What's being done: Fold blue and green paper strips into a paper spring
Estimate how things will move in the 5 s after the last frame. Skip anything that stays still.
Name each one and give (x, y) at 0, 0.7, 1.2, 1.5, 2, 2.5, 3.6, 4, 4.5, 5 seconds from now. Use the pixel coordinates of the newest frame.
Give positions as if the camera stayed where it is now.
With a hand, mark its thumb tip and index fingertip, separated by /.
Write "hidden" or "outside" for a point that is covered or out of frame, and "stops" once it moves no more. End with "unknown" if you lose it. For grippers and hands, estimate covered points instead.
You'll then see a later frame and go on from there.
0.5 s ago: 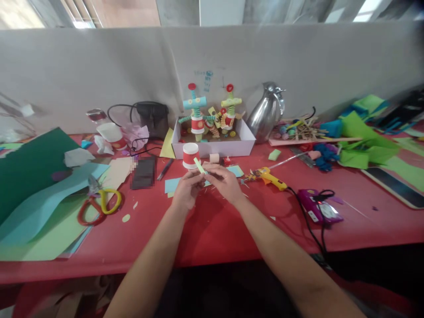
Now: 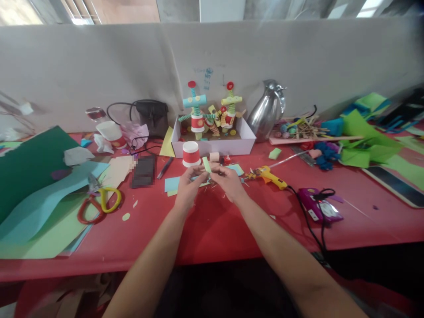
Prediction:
left hand: (207, 172)/(205, 168) (208, 177)/(204, 173) (208, 173)/(207, 170) (207, 173)/(207, 167) (207, 172)/(207, 167) (208, 175)/(205, 167) (213, 184)/(209, 176) (214, 184)/(210, 182) (209, 174)/(209, 179) (207, 172)/(208, 176)
right hand: (209, 175)/(208, 173) (209, 173)/(211, 173) (210, 173)/(211, 172) (210, 174)/(210, 170) (208, 173)/(207, 169) (208, 172)/(207, 164) (209, 181)/(210, 181) (210, 181)/(212, 181) (208, 180)/(207, 175) (207, 176)/(205, 172)

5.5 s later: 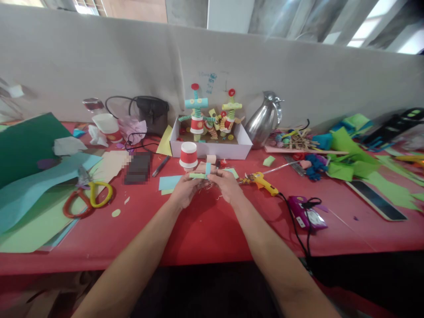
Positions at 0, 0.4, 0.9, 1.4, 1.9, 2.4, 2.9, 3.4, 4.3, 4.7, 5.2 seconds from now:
right hand: (207, 176)/(208, 176) (206, 176)/(210, 178) (205, 176)/(209, 177) (208, 176)/(208, 176) (207, 174)/(206, 174) (207, 173)/(208, 173) (203, 177)/(203, 169) (203, 177)/(204, 165) (206, 173)/(205, 169) (208, 174)/(209, 174) (206, 177)/(209, 177)

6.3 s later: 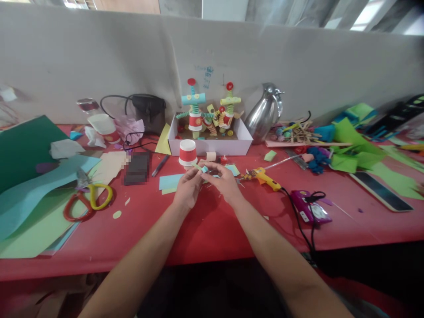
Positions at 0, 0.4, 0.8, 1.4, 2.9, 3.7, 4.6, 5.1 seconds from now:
blue and green folded paper strips: (204, 170) (202, 168) (203, 168) (204, 180) (204, 173) (205, 171) (207, 170) (209, 169)
left hand: (203, 170)/(202, 167) (202, 171)/(200, 166) (204, 173)/(202, 167) (208, 188)/(209, 186) (206, 177)/(206, 176) (203, 175)/(204, 178) (207, 174)/(209, 177) (203, 176)/(207, 172)
right hand: (203, 174)/(203, 166) (204, 173)/(202, 166) (207, 172)/(202, 168) (209, 183)/(207, 184) (206, 175)/(208, 177) (205, 174)/(208, 175) (208, 172)/(210, 174) (207, 172)/(211, 174)

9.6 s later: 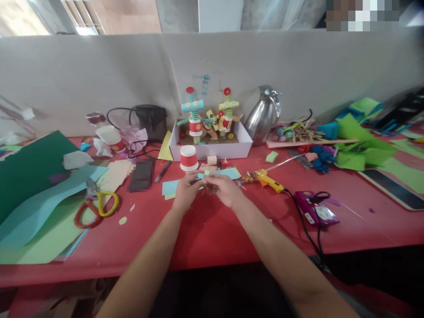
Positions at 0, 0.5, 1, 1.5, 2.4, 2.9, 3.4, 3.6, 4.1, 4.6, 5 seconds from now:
left hand: (206, 181)/(207, 180) (205, 182)/(206, 177) (204, 181)/(206, 178) (207, 187)/(210, 174) (203, 177)/(202, 176) (200, 176)/(198, 178) (203, 178)/(201, 179) (204, 178)/(204, 178) (204, 181)/(208, 176) (207, 185)/(210, 180) (203, 178)/(203, 172)

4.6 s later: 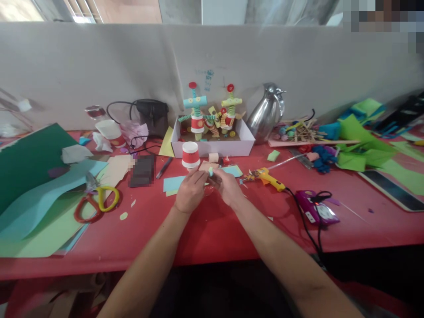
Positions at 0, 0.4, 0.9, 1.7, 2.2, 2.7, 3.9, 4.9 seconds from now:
blue and green folded paper strips: (211, 172) (208, 171) (205, 174) (204, 172) (200, 169) (200, 170) (206, 175) (206, 178)
left hand: (209, 181)/(212, 177) (205, 174)/(205, 168) (206, 178)/(204, 169) (205, 177)/(205, 167) (201, 172)/(202, 170) (200, 171)/(201, 171) (204, 178)/(204, 175) (202, 177)/(202, 175)
right hand: (212, 170)/(212, 173) (208, 173)/(207, 174) (206, 179)/(211, 169) (207, 176)/(208, 176) (208, 176)/(204, 170) (205, 178)/(201, 169) (207, 178)/(206, 175) (208, 180)/(203, 177)

